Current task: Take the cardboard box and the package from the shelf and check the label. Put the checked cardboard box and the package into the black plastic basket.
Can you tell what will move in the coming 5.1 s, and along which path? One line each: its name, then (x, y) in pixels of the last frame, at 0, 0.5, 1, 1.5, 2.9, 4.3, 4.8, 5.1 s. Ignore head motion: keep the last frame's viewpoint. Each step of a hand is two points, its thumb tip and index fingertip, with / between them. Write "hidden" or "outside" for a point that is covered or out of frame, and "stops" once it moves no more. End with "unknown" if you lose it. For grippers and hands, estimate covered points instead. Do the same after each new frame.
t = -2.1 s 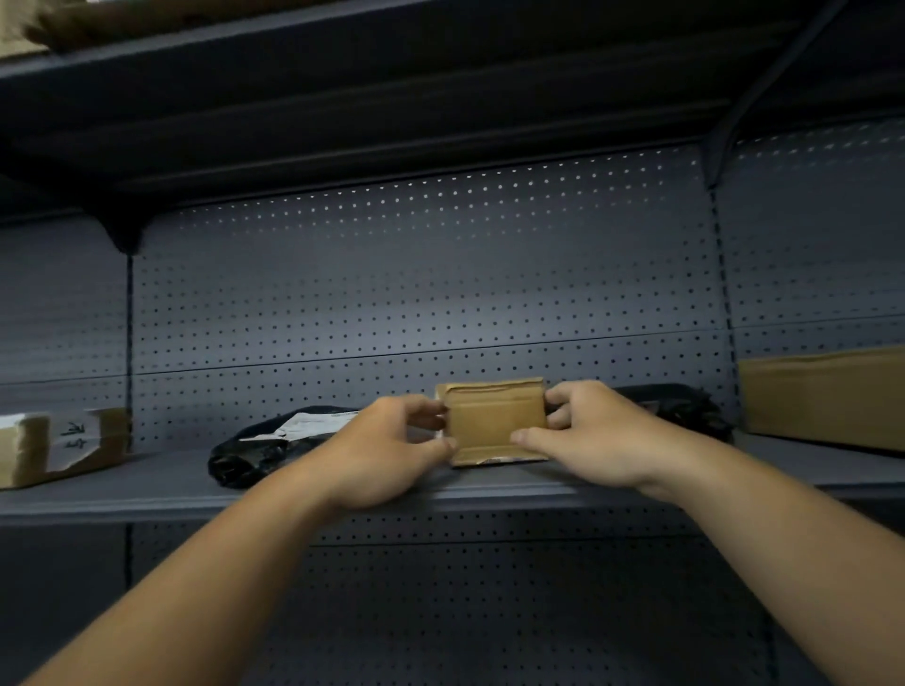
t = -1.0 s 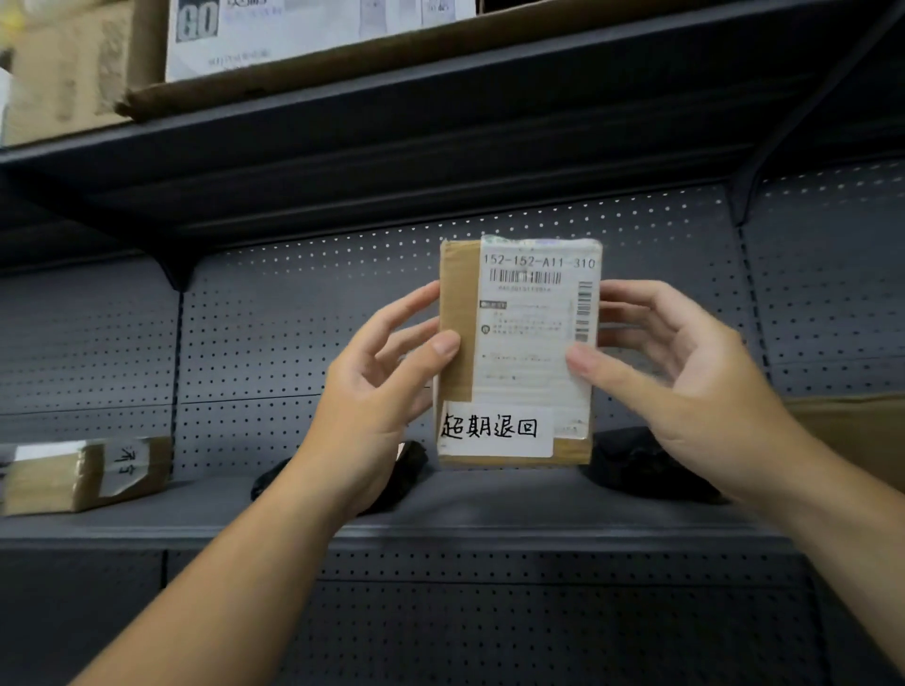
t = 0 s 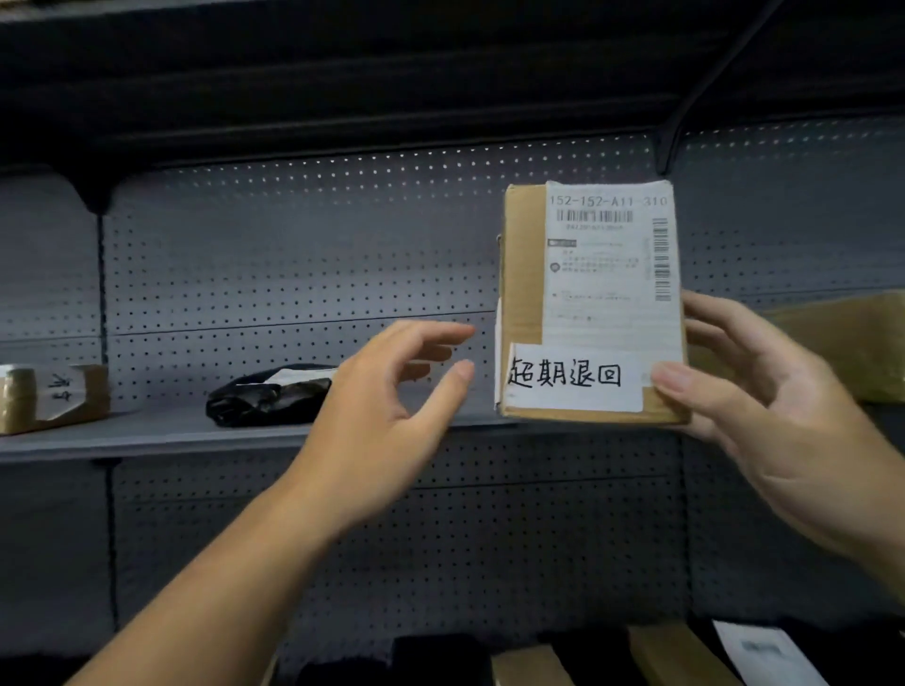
small cardboard box with handwritten sticker: (591, 303) outside hidden hidden hidden hidden hidden hidden
left hand: (466, 360)/(477, 331) outside unknown
right hand: (679, 368)/(656, 286) outside unknown

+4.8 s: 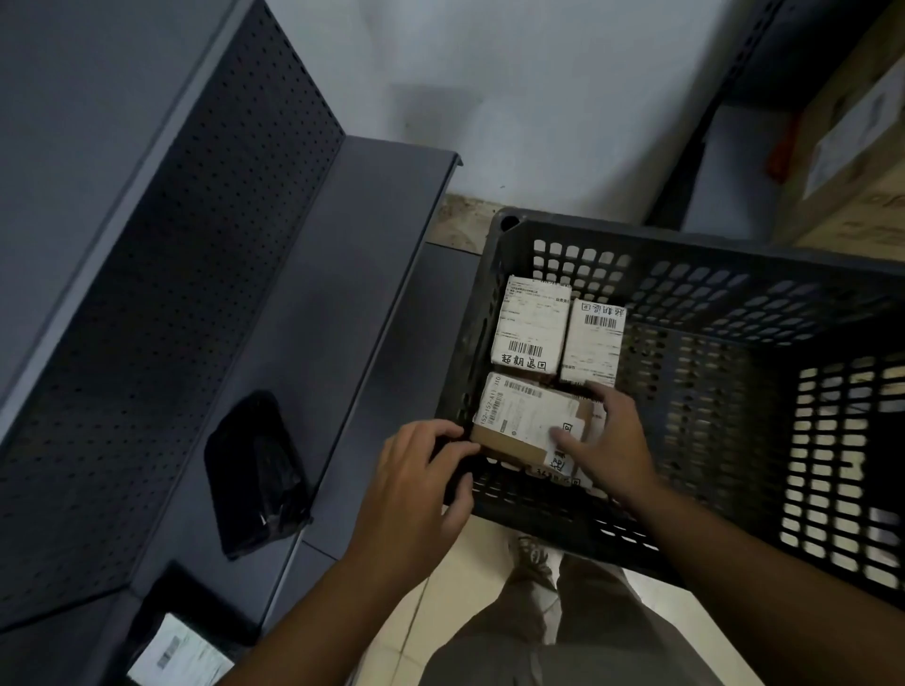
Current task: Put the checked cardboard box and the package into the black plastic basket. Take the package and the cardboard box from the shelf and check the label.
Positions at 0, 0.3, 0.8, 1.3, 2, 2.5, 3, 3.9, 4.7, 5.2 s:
small cardboard box with handwritten sticker: (530, 426) (530, 425) (568, 430) (623, 370) (608, 337) (602, 335) (606, 339) outside hidden hidden
left hand: (465, 479)/(471, 449) (469, 475)/(475, 447) (496, 476)/(500, 445) (541, 443)/(542, 411) (535, 418)/(536, 389) (536, 420)/(536, 393) (521, 423)/(518, 388) (686, 678)/(514, 439) unknown
right hand: (554, 436)/(584, 387) (535, 476)/(568, 390) (574, 497)/(613, 413) (599, 413)/(673, 386) (591, 361)/(654, 355) (591, 378)/(633, 360) (604, 380)/(659, 331) outside unknown

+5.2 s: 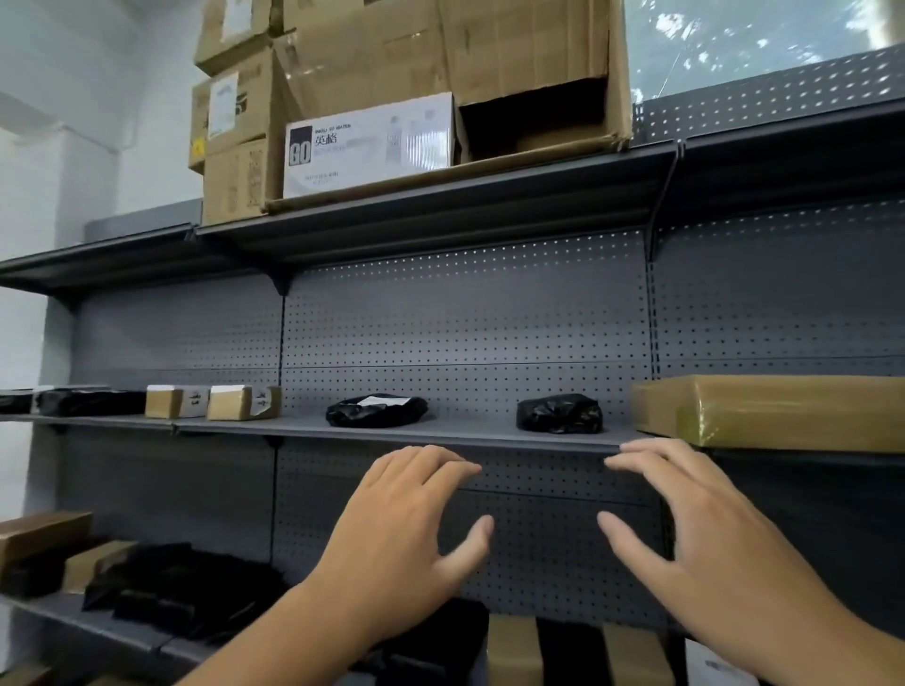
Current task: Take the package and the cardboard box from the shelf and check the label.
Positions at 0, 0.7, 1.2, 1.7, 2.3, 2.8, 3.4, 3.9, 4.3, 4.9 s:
black plastic package with white label: (559, 414) (559, 414) (568, 424) (565, 420) (545, 394) (543, 362) (563, 334) (551, 381) (541, 424) (499, 420)
left hand: (497, 523)/(485, 477) (514, 398)/(505, 380) (537, 412)/(530, 399) (541, 404)/(538, 396) (515, 366)/(525, 387) (496, 364)/(510, 371) (508, 368)/(510, 352) (513, 376)/(501, 361) (501, 395)/(491, 387) (609, 400)/(605, 377)
right hand: (597, 518)/(590, 458) (548, 403)/(559, 384) (543, 411)/(570, 406) (547, 429)/(559, 398) (519, 402)/(501, 362) (547, 371)/(577, 350) (561, 372)/(577, 338) (551, 380)/(560, 380) (541, 397)/(567, 403) (641, 348)/(651, 330)

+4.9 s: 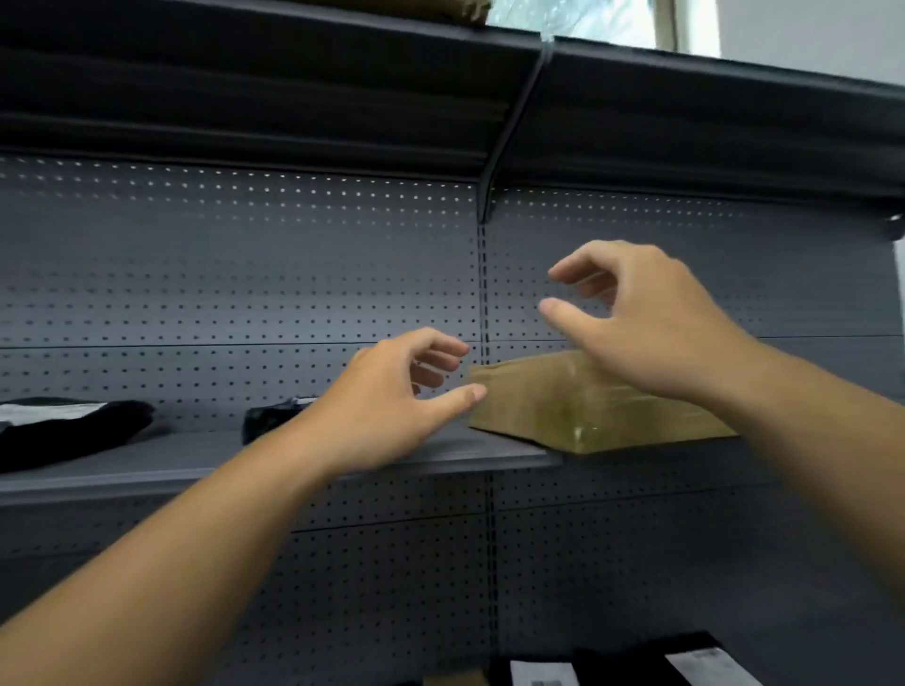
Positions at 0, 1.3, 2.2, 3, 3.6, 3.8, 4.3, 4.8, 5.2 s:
large flat taped cardboard box: (594, 403) (650, 364) (637, 304) (657, 323) (709, 313) (730, 324) (890, 589) hidden hidden
left hand: (491, 387)/(475, 349) (629, 374)/(585, 353) (708, 414)/(757, 409) (595, 249)/(600, 251) (615, 364)/(572, 336) (648, 420)/(556, 367) outside/(596, 654) outside unknown
right hand: (541, 299)/(548, 274) (822, 361)/(809, 366) (783, 361)/(709, 379) (823, 361)/(753, 368) outside/(851, 343) outside/(893, 351) outside unknown

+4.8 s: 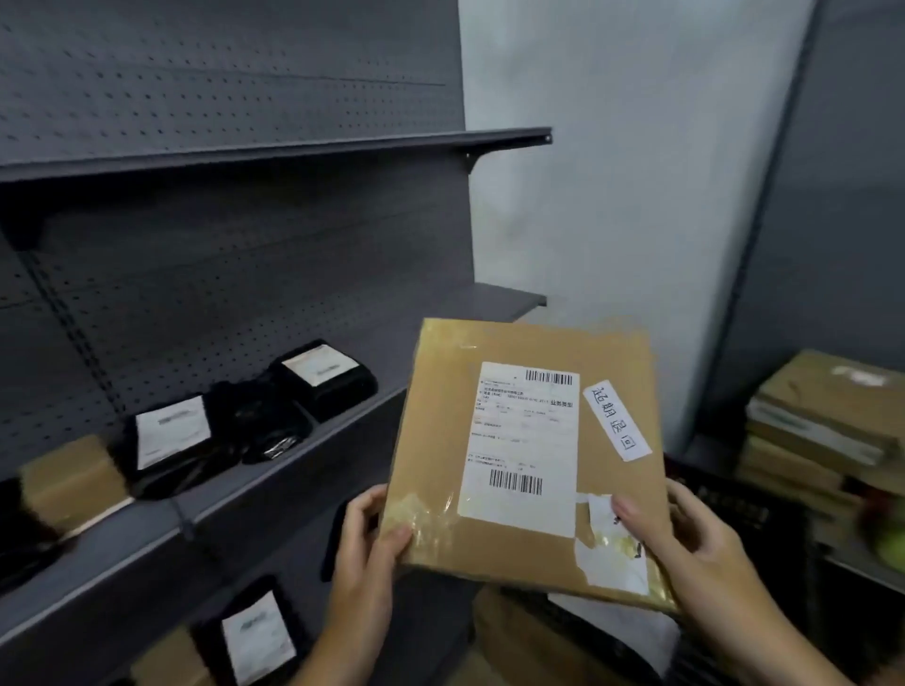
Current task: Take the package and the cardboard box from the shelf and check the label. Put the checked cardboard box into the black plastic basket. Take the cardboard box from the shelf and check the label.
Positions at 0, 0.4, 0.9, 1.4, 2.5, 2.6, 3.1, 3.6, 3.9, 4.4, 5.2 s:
large flat taped cardboard box: (530, 460) (785, 495) (783, 519) (732, 534) (709, 576) (709, 580) (705, 579) (739, 532) (739, 532) hidden hidden
left hand: (409, 525)/(399, 492) (660, 533)/(654, 512) (690, 539)/(688, 536) (660, 548)/(654, 534) (649, 594)/(645, 593) (649, 599)/(643, 591) (658, 604)/(644, 583) (681, 526)/(664, 516) (615, 497)/(581, 486) outside unknown
right hand: (616, 500)/(619, 470) (864, 540)/(867, 524) (846, 552)/(879, 559) (778, 573)/(810, 595) (728, 615)/(791, 643) (728, 618)/(791, 634) (725, 621)/(781, 630) (709, 544)/(724, 531) (643, 489)/(632, 457) outside unknown

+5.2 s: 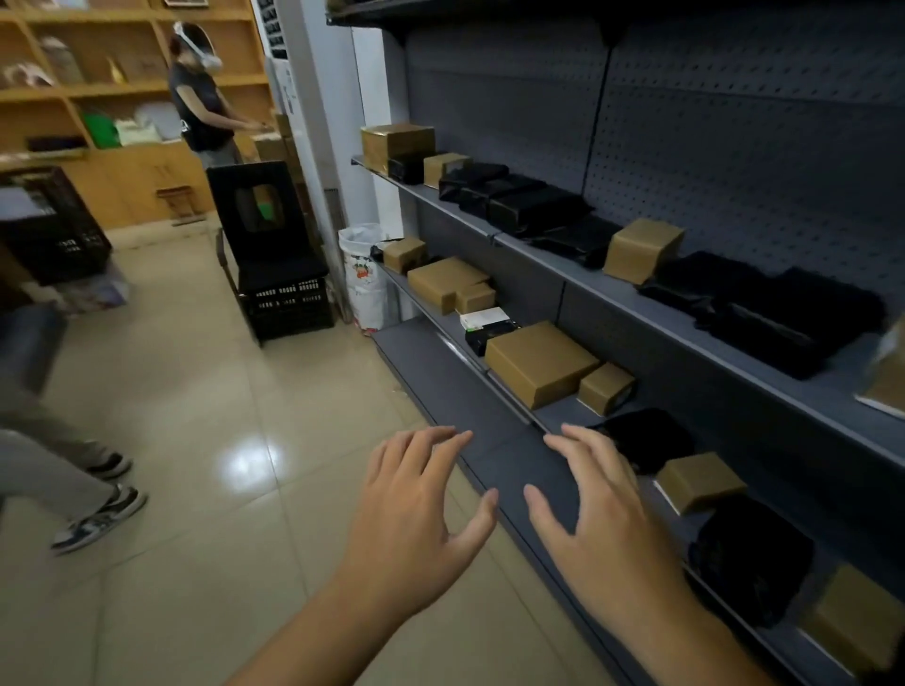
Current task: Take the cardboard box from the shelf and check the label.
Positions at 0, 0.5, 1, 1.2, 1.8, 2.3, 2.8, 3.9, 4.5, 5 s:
small oblong cardboard box with barcode label: hidden hidden hidden hidden hidden (380, 147) (380, 147) (380, 147) (374, 136) (366, 130)
left hand: (495, 494)/(471, 439) (436, 364)/(416, 340) (317, 278)/(305, 265) (301, 252)/(291, 240) (306, 195)/(298, 190) (292, 172)/(289, 167) (324, 153)/(328, 150) (355, 149)/(368, 141) (353, 142)/(360, 128) (349, 132)/(357, 121)
right hand: (528, 487)/(542, 432) (448, 354)/(449, 319) (336, 274)/(339, 251) (322, 253)/(326, 232) (315, 196)/(319, 187) (308, 173)/(315, 163) (331, 153)/(345, 135) (355, 150)/(373, 141) (354, 137)/(364, 122) (349, 117)/(360, 113)

